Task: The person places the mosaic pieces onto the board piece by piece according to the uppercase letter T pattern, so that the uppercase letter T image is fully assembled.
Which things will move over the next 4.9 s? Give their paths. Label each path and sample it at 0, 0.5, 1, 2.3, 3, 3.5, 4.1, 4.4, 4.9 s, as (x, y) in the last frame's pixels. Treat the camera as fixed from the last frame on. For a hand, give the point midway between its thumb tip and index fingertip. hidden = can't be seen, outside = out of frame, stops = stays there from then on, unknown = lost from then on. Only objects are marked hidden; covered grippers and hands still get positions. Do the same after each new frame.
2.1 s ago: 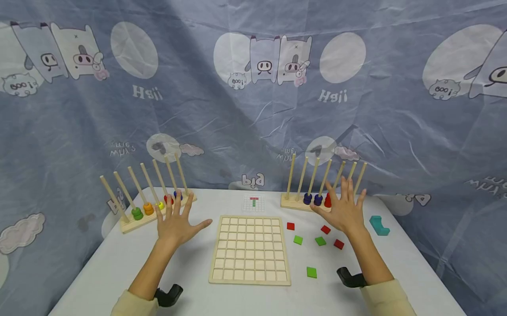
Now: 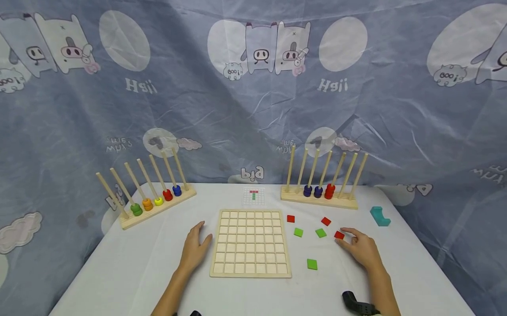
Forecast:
red square tile: (339, 235) (339, 235) (339, 236) (309, 226) (259, 219) stops
left hand: (213, 229) (214, 230) (223, 235) stops
right hand: (345, 235) (347, 237) (347, 237) (316, 227) (265, 220) stops

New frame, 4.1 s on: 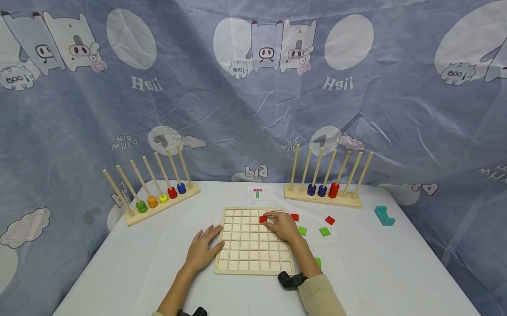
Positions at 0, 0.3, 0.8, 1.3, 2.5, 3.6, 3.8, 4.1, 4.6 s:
right hand: (269, 220) (269, 220) (271, 220) (305, 218) (337, 219) stops

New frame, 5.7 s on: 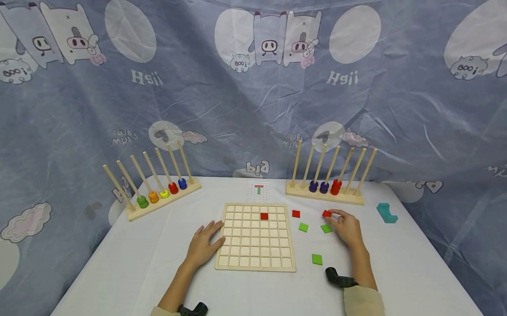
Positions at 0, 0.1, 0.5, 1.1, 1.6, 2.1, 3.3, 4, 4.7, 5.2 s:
red square tile: (326, 214) (322, 213) (291, 212) (267, 214) (256, 215) stops
right hand: (333, 215) (327, 214) (298, 214) (272, 215) (262, 215) (261, 215) (263, 214) (296, 209) (300, 210) (300, 213)

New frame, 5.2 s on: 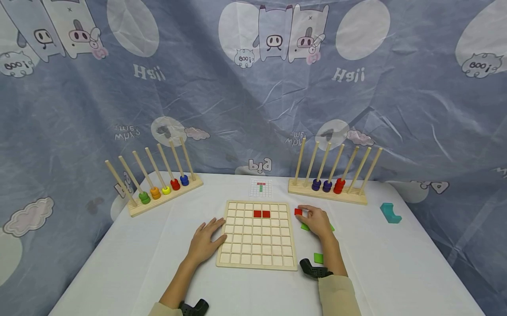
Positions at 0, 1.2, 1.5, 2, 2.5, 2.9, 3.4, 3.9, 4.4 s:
red square tile: (299, 212) (298, 212) (298, 212) (293, 210) (280, 211) (266, 212) (250, 212) stops
right hand: (303, 212) (303, 213) (303, 213) (297, 210) (284, 211) (270, 213) (254, 213) stops

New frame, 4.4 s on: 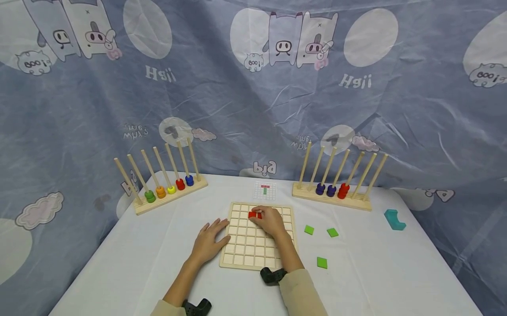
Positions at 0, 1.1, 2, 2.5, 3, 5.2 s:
green square tile: (309, 230) (309, 230) (309, 230) (309, 229) (309, 229) (261, 223)
right hand: (257, 215) (312, 222) (315, 230) (315, 230) (315, 230) (266, 224)

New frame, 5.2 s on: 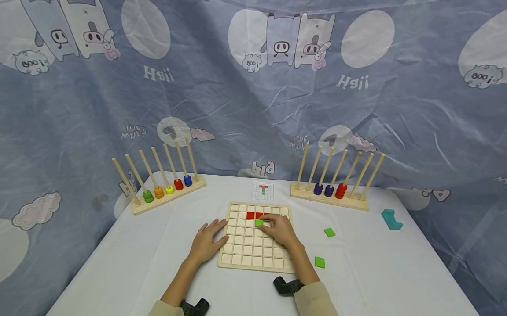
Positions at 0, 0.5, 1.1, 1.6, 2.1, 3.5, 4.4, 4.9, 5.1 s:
green square tile: (330, 232) (330, 232) (330, 232) (330, 232) (330, 231) (328, 233) (326, 232) (309, 231) (293, 230)
right hand: (264, 224) (265, 224) (273, 225) (308, 227) (336, 231) (333, 235) (333, 234) (315, 232) (300, 231)

